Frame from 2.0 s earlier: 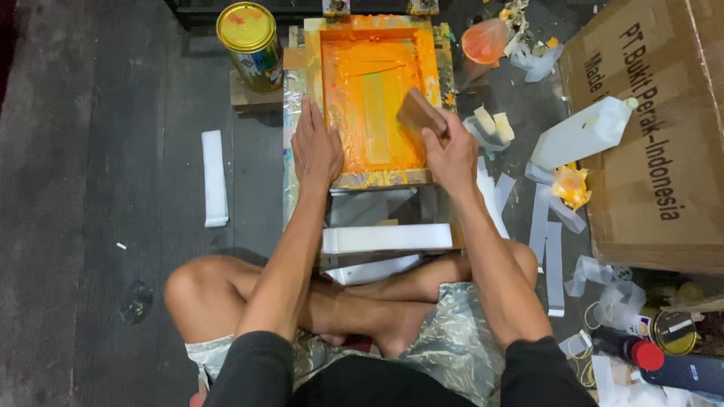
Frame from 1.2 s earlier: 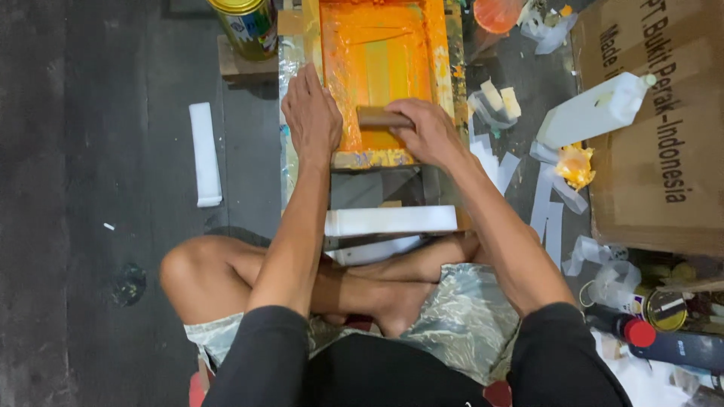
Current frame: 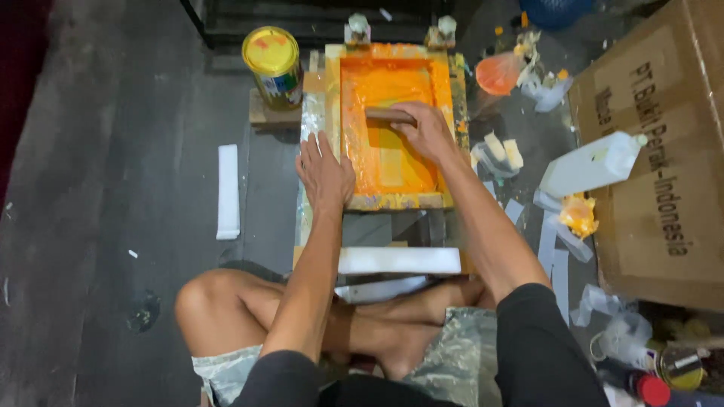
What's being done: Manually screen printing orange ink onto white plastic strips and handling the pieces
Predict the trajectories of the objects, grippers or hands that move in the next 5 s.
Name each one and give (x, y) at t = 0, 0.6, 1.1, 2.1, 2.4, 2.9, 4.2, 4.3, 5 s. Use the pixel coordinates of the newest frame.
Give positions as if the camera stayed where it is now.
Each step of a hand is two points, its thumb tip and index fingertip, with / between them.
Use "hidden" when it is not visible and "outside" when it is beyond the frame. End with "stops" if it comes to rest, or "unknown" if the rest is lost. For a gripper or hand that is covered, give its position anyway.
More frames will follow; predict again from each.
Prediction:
wooden squeegee: (390, 115) (396, 192) (399, 124) (397, 193) (398, 189) (394, 115) (397, 115) (392, 108) (397, 193)
right hand: (395, 124)/(389, 109) (406, 201)/(398, 187) (404, 135)/(399, 118) (404, 200)/(398, 189) (405, 195)/(397, 183) (396, 126)/(391, 110) (402, 126)/(396, 110) (396, 120)/(392, 104) (405, 201)/(399, 186)

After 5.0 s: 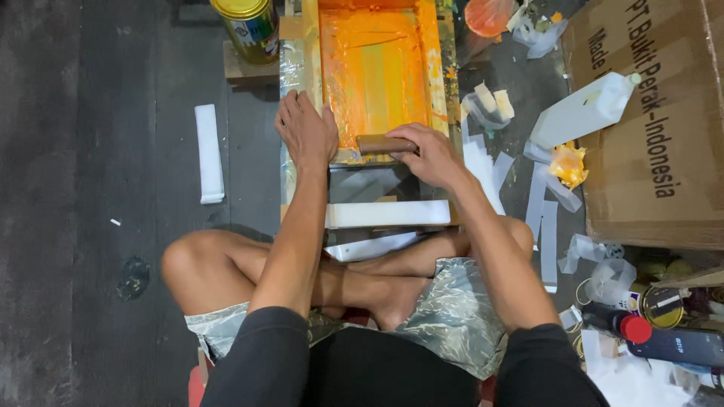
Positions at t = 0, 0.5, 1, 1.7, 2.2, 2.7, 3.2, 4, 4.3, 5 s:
wooden squeegee: (386, 145) (385, 145) (374, 61) (387, 144) (389, 96) (379, 80) (387, 144) (377, 58) (375, 86) (386, 140)
right hand: (394, 153)/(387, 137) (385, 153)/(382, 135) (379, 75)/(373, 57) (393, 152)/(385, 138) (400, 107)/(389, 94) (387, 90)/(376, 76) (397, 151)/(389, 139) (386, 71)/(374, 54) (384, 97)/(372, 80) (391, 146)/(379, 134)

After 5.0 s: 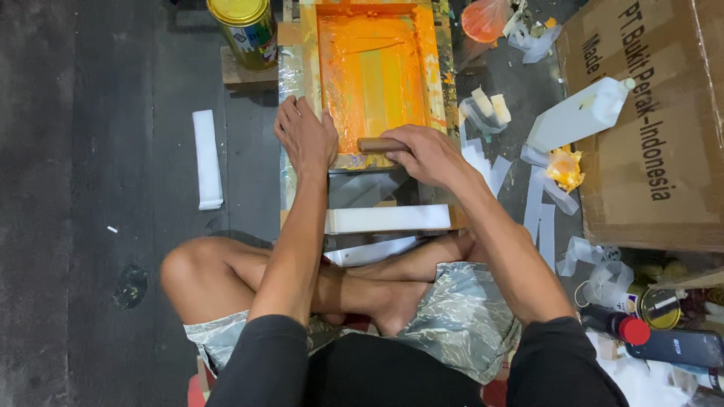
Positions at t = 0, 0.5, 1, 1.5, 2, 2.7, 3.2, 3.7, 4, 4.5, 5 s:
wooden squeegee: (386, 145) (384, 128) (376, 72) (386, 144) (384, 126) (377, 36) (380, 120) (387, 130) (377, 102) (372, 44) (381, 120)
right hand: (391, 151)/(379, 140) (391, 136)/(384, 129) (379, 83)/(372, 66) (391, 151)/(378, 140) (384, 132)/(378, 118) (378, 38)/(380, 26) (389, 131)/(379, 117) (389, 136)/(383, 118) (379, 104)/(375, 88) (375, 48)/(375, 31) (391, 133)/(381, 117)

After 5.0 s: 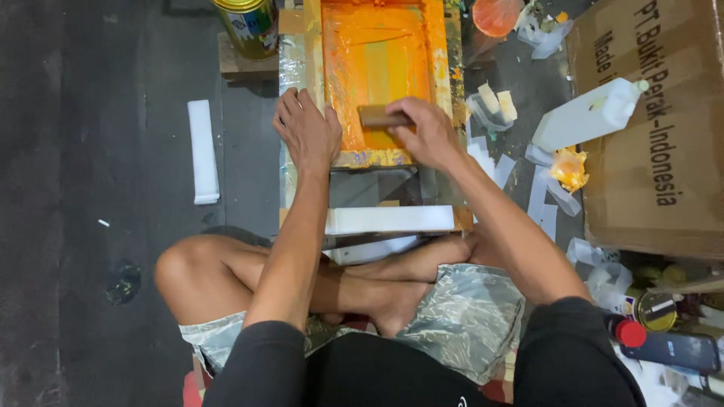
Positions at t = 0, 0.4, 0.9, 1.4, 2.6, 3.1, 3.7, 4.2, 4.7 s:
wooden squeegee: (386, 116) (392, 133) (381, 62) (378, 62) (384, 69) (378, 64) (394, 134) (383, 79) (381, 61)
right hand: (396, 130)/(386, 113) (393, 135)/(385, 116) (384, 64)/(382, 48) (387, 75)/(384, 61) (388, 70)/(388, 56) (385, 77)/(382, 60) (401, 138)/(390, 123) (389, 86)/(386, 66) (387, 70)/(387, 54)

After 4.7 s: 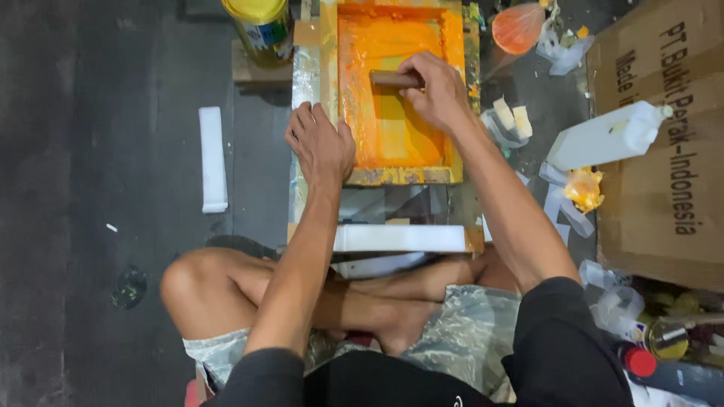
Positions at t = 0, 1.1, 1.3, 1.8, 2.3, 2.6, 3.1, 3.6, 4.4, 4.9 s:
wooden squeegee: (397, 79) (399, 95) (397, 53) (396, 123) (403, 150) (395, 105) (394, 70) (401, 158) (398, 59) (399, 121)
right hand: (403, 88)/(404, 73) (405, 100)/(405, 86) (404, 61)/(403, 45) (408, 131)/(400, 122) (405, 156)/(399, 139) (404, 112)/(402, 93) (404, 78)/(402, 64) (416, 164)/(406, 153) (405, 62)/(406, 49) (409, 132)/(405, 116)

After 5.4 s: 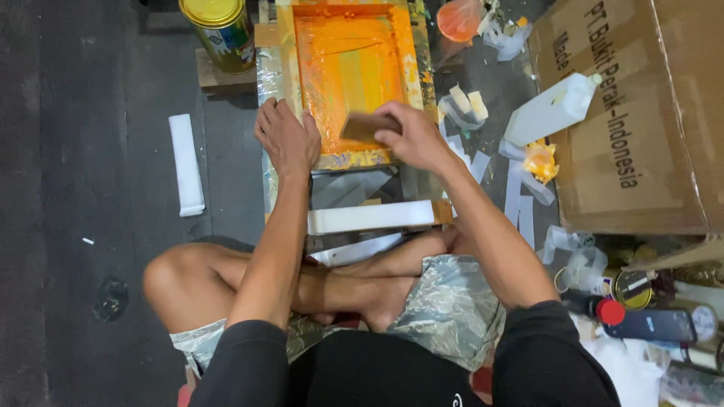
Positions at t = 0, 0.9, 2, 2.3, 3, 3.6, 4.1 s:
wooden squeegee: (371, 128) (410, 108) stops
translucent white plastic strip: hidden hidden (424, 173) (433, 179) (289, 170) (153, 145) (182, 159)
left hand: (307, 113)/(286, 105) (321, 173)/(289, 140) (312, 121)/(276, 95) (318, 161)/(284, 138) (260, 165)/(308, 180) (171, 174)/(181, 185) (166, 176)/(172, 174)
right hand: (377, 136)/(373, 117) (438, 151)/(444, 143) (453, 166)/(459, 145) (483, 159)/(484, 157) (333, 155)/(317, 150) (184, 165)/(195, 154) (206, 167)/(208, 159)

